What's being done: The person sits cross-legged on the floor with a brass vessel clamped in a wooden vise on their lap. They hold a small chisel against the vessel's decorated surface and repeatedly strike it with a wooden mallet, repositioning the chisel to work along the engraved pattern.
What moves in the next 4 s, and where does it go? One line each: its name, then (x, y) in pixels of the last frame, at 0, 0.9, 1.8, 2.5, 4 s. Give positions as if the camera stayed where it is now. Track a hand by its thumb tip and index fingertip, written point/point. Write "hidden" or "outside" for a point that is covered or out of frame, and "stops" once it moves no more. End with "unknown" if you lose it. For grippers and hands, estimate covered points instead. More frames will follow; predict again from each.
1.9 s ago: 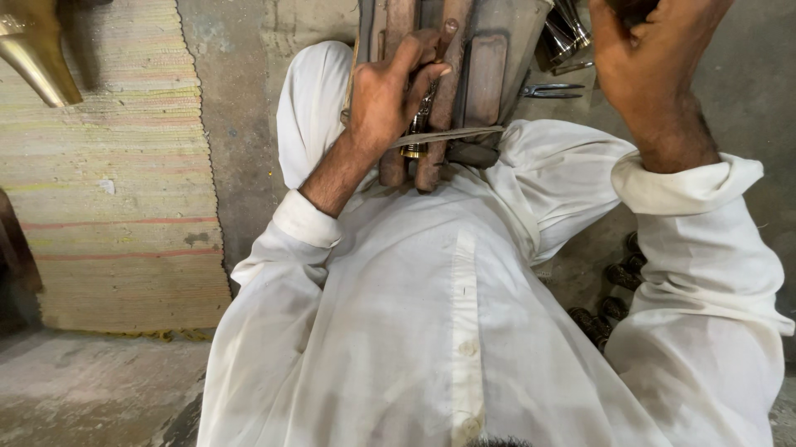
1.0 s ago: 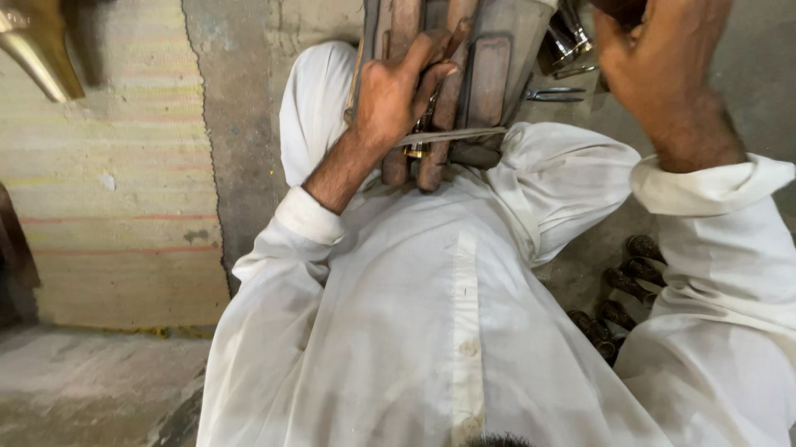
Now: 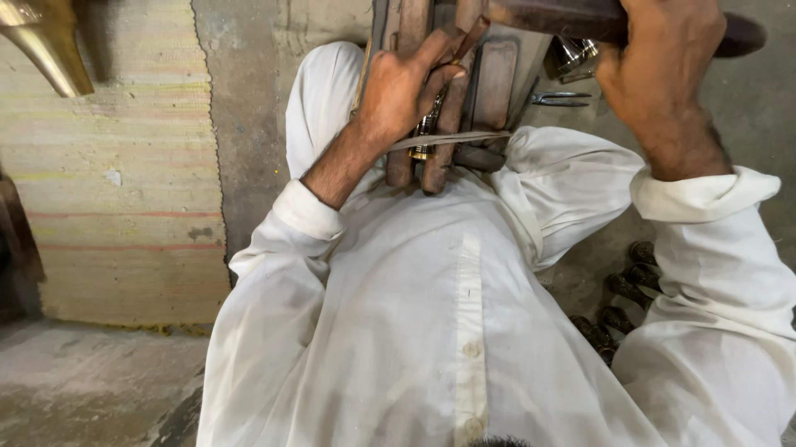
dark wooden mallet stick: (622, 22) (615, 33) (597, 40) (626, 1) (617, 44)
small brown chisel: (469, 42) (474, 41) (453, 43) (459, 41) (477, 58)
left hand: (461, 67)/(454, 32) (465, 67)/(464, 32) (449, 74)/(444, 34) (459, 70)/(449, 31) (467, 87)/(472, 46)
right hand: (609, 36)/(624, 13) (601, 45)/(621, 8) (584, 55)/(596, 30) (613, 23)/(625, 2) (619, 63)/(620, 34)

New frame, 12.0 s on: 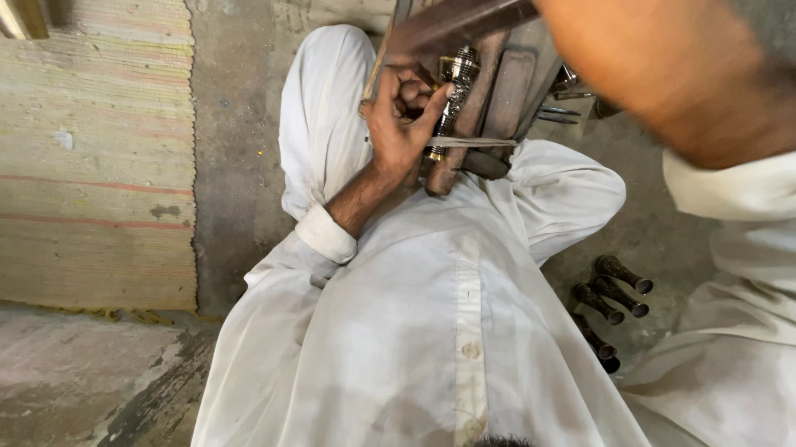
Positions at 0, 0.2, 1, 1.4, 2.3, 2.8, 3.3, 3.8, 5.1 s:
dark wooden mallet stick: hidden (553, 16) (537, 137) (528, 123) (585, 23) (611, 3) (629, 18) (617, 11) (621, 20)
small brown chisel: (413, 72) (392, 63) (447, 17) (459, 22) (459, 34) (462, 31) (460, 36) (466, 29) (478, 30)
left hand: (443, 88)/(419, 77) (419, 78)/(398, 63) (449, 56)/(447, 12) (460, 55)/(456, 11) (455, 59)/(446, 25) (459, 58)/(452, 20) (460, 58)/(450, 27) (460, 59)/(456, 19) (466, 63)/(467, 25)

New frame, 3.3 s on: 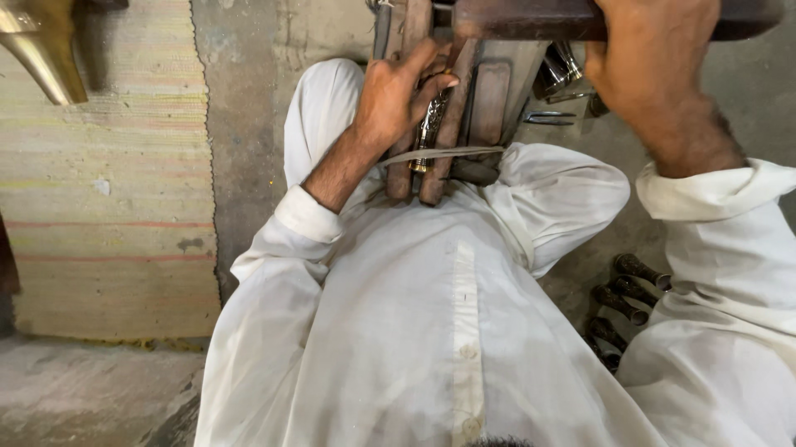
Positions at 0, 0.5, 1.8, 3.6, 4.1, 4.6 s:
dark wooden mallet stick: (616, 19) (603, 14) (608, 21) outside outside outside
small brown chisel: (453, 56) (457, 49) (469, 49) (435, 49) (439, 46) (444, 46)
left hand: (455, 77)/(442, 49) (455, 78)/(447, 42) (460, 80)/(458, 45) (447, 73)/(427, 40) (449, 72)/(430, 39) (449, 76)/(433, 44)
right hand: (600, 35)/(605, 8) (593, 29)/(607, 11) (592, 27)/(607, 8) (574, 21)/outside (576, 10)/outside unknown

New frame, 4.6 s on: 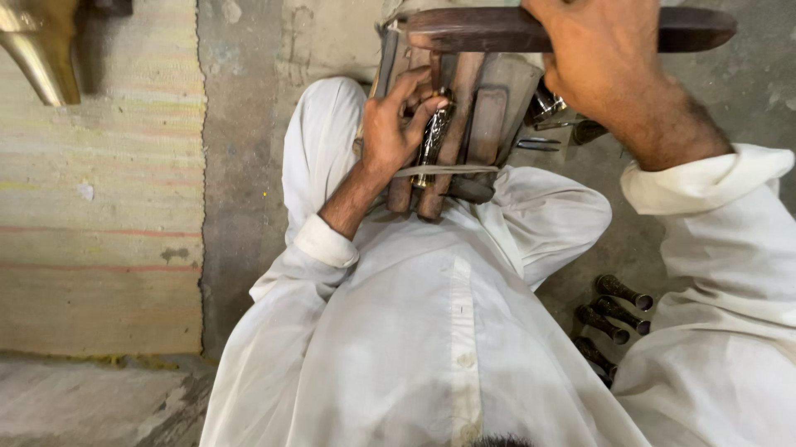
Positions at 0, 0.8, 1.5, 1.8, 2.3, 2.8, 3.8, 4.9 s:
dark wooden mallet stick: (568, 30) (575, 33) (584, 24) (588, 19) (566, 25) (589, 29) (516, 147) (528, 162)
small brown chisel: (437, 73) (441, 79) (432, 79) (434, 78) (438, 78) (441, 81) (407, 71) (488, 120)
left hand: (440, 101)/(426, 71) (441, 104)/(431, 71) (438, 104)/(427, 74) (440, 105)/(429, 73) (443, 105)/(432, 73) (444, 108)/(434, 75) (418, 102)/(412, 69) (463, 131)/(485, 109)

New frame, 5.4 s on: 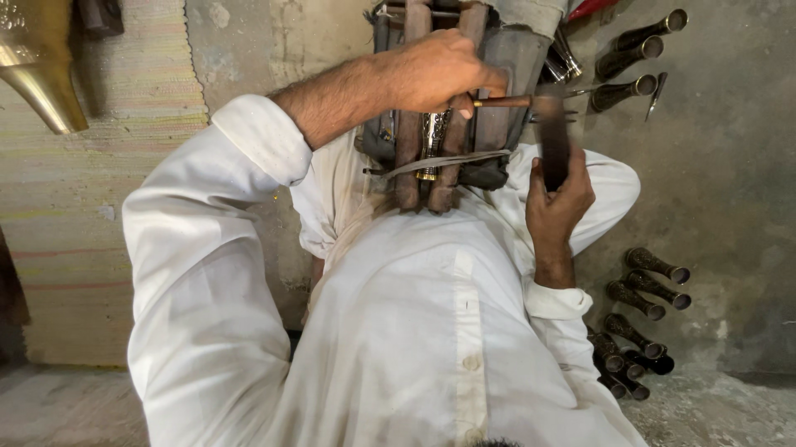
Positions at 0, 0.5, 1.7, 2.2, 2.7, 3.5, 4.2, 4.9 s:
dark wooden mallet stick: (553, 143) (557, 145) (578, 164) (567, 146) (507, 83) (542, 95) (571, 108) (560, 150)
small brown chisel: (498, 102) (496, 108) (493, 115) (494, 95) (417, 50) (472, 75) (493, 80) (497, 108)
left hand: (474, 115)/(491, 91) (469, 121)/(491, 99) (466, 125)/(491, 102) (470, 114)/(487, 87) (424, 81)/(423, 51) (457, 101)/(470, 64) (470, 101)/(488, 69) (472, 114)/(500, 94)
right hand: (537, 157)/(566, 137) (541, 163)/(566, 144) (552, 174)/(576, 153) (555, 174)/(578, 149) (471, 107)/(487, 89) (510, 95)/(508, 68) (539, 126)/(566, 100) (550, 165)/(574, 136)

